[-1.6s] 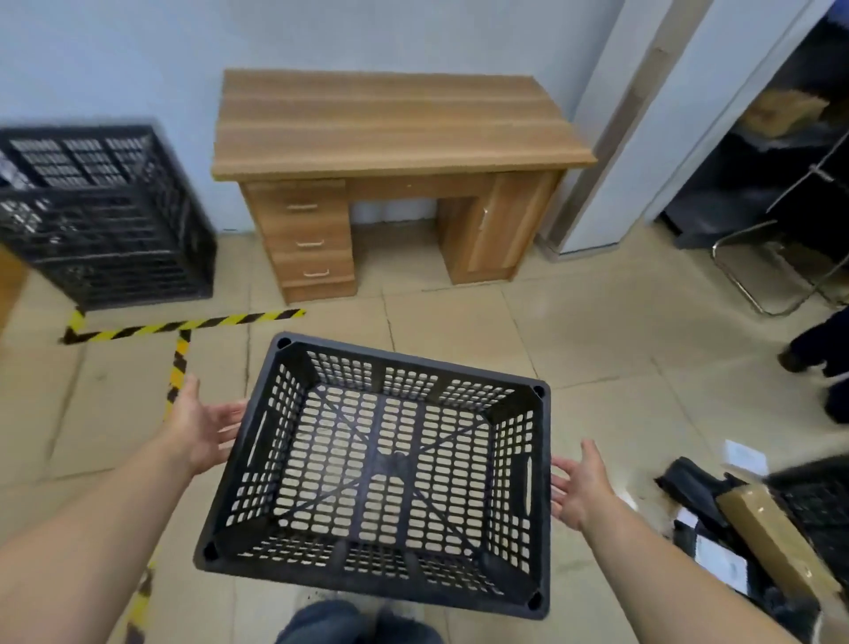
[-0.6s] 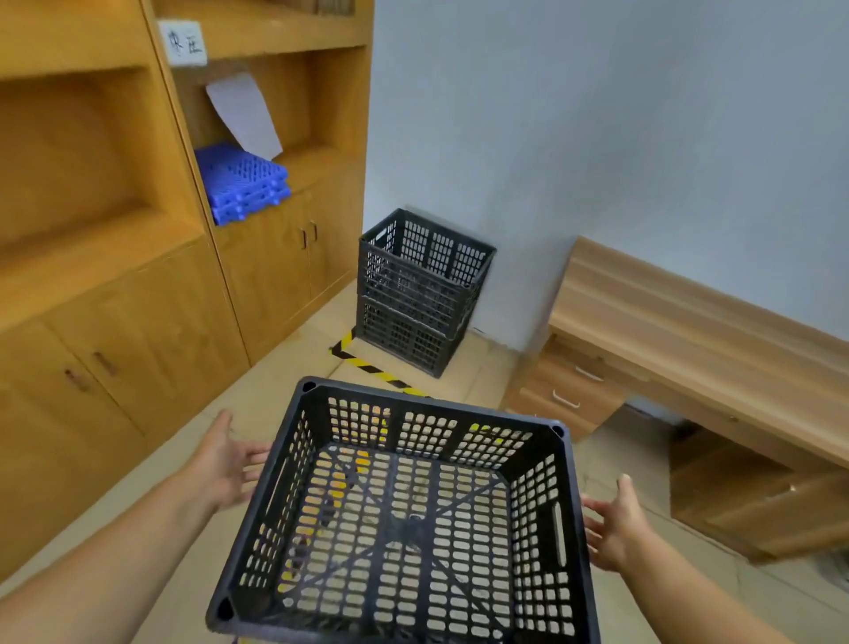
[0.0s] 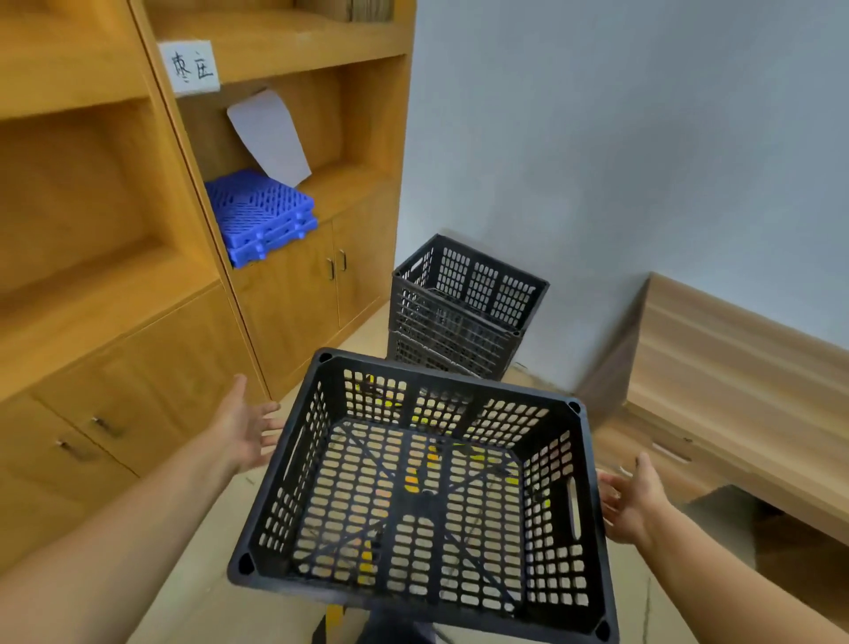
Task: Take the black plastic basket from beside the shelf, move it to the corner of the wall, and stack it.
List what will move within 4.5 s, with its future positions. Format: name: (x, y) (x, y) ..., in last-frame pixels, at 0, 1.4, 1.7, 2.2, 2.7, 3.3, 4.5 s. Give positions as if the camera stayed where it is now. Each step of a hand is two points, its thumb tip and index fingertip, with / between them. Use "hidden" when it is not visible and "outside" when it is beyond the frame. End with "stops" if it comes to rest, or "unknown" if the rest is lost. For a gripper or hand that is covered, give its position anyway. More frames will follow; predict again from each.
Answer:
black plastic basket: (424, 494) (450, 285) (472, 274) (479, 269) (481, 265) stops
left hand: (245, 372)/(289, 406) (369, 138)/(382, 172) (401, 133)/(411, 168) (423, 133)/(432, 163) (427, 135)/(436, 162) (435, 182)/(432, 176) (428, 177)/(431, 175)
right hand: (632, 451)/(587, 475) (567, 216)/(536, 232) (588, 204)/(561, 215) (593, 200)/(567, 216) (590, 202)/(568, 212) (564, 209)/(551, 221) (559, 218)/(559, 224)

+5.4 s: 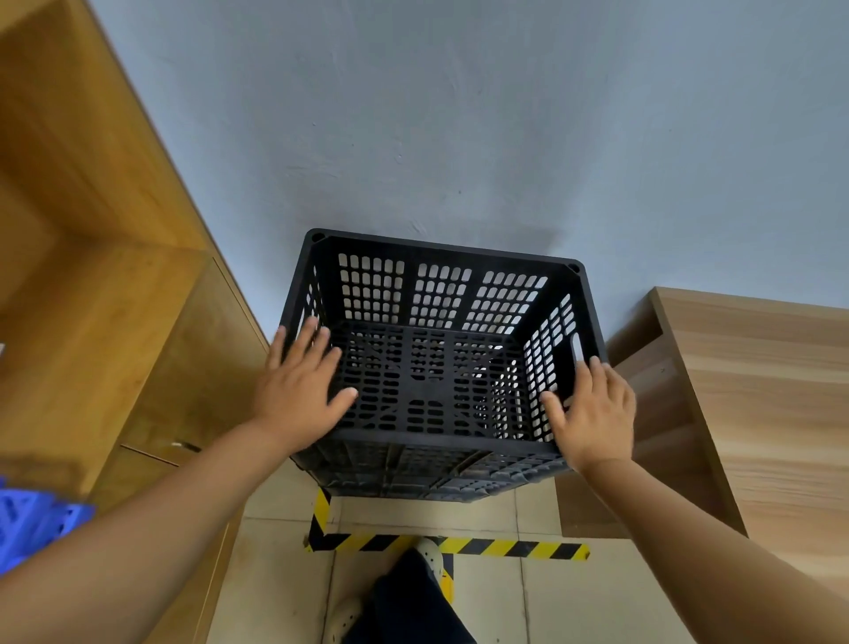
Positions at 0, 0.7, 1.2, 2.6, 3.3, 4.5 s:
left hand: (358, 382)/(341, 343) (409, 411)/(396, 363) (331, 396)/(320, 350) (353, 268)/(336, 222) (376, 264)/(361, 219) (559, 332)/(574, 299)
right hand: (546, 387)/(579, 366) (469, 410)/(490, 371) (560, 420)/(588, 376) (551, 289)/(573, 255) (542, 280)/(560, 233) (572, 372)/(620, 331)

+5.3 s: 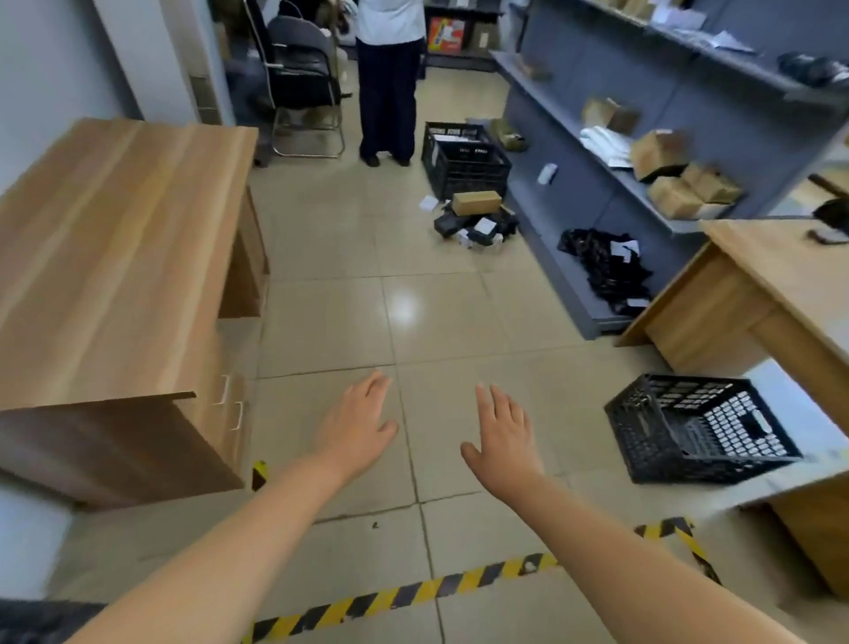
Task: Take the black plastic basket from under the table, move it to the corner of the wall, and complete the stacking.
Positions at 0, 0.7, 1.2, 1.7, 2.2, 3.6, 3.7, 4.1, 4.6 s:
black plastic basket with chipped rim: (696, 428) (696, 428) (696, 428) (696, 428) (696, 428) (613, 424) (613, 424) (611, 430) (606, 429)
left hand: (395, 412)/(389, 366) (618, 380)/(613, 350) (689, 340)/(689, 320) (730, 377)/(724, 364) (686, 417)/(685, 410) (584, 389)/(583, 379) (583, 381)/(574, 368) (587, 371)/(579, 372) (568, 360)/(574, 374)
right hand: (464, 435)/(482, 378) (726, 445)/(764, 417) (771, 420)/(810, 405) (798, 420)/(809, 402) (713, 438)/(716, 424) (657, 430)/(664, 420) (664, 426)/(672, 416) (679, 427)/(691, 414) (683, 411)/(692, 409)

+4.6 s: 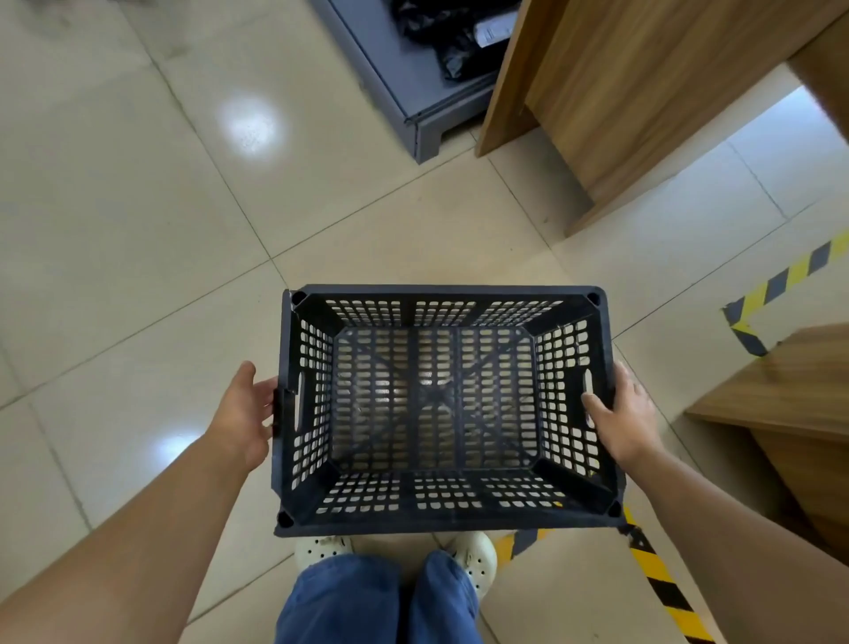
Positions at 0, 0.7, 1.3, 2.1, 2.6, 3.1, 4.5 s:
black plastic basket with chipped rim: (444, 405) (317, 430) (67, 469) outside hidden hidden hidden
left hand: (254, 363)/(296, 380) outside unknown
right hand: (584, 392)/(610, 363) (627, 295)/(534, 351) unknown

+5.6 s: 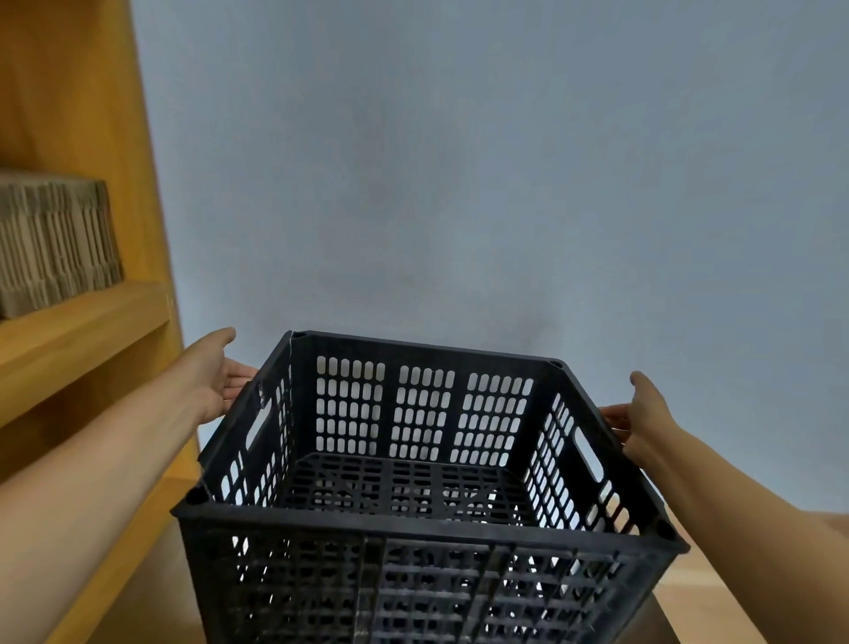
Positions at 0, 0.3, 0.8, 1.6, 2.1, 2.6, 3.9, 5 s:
black plastic basket with chipped rim: (422, 491) (417, 490) (414, 487) (406, 479) stops
left hand: (239, 333)/(266, 383) (246, 338)/(266, 384) (306, 464)/(294, 477) (304, 497)/(241, 567) (293, 483)/(240, 557) (288, 472)/(255, 520) (373, 519)/(346, 430) (332, 348)/(317, 319)
right hand: (623, 374)/(587, 414) (621, 381)/(594, 417) (591, 468)/(603, 473) (620, 498)/(627, 498) (636, 513)/(633, 501) (635, 511)/(631, 498) (629, 539)/(599, 464) (540, 375)/(544, 346)

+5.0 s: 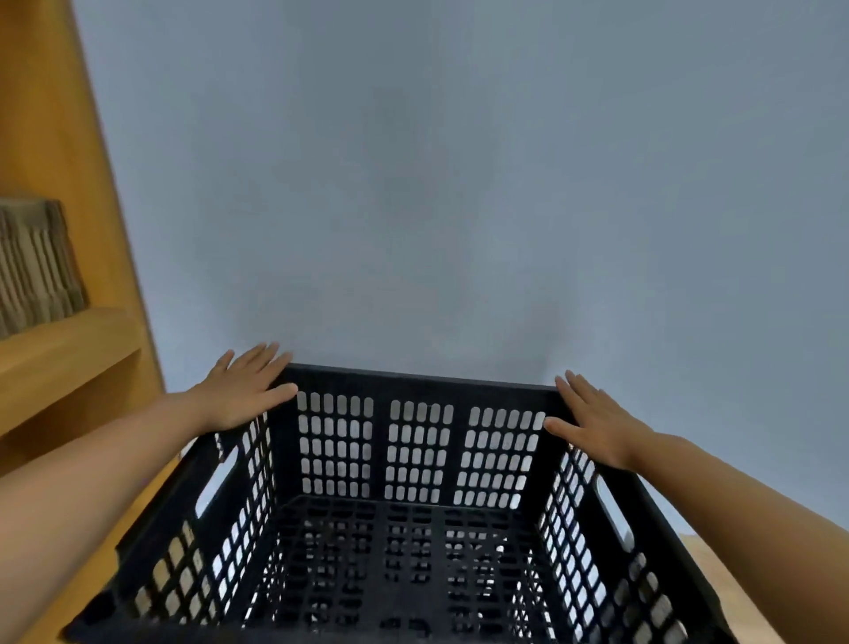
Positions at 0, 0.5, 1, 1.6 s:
left hand: (300, 387)/(290, 348) (360, 416)/(362, 354) (416, 441)/(428, 370) outside/(522, 580)
right hand: (548, 420)/(556, 374) (507, 412)/(516, 366) (448, 430)/(454, 368) (593, 587)/(597, 467)

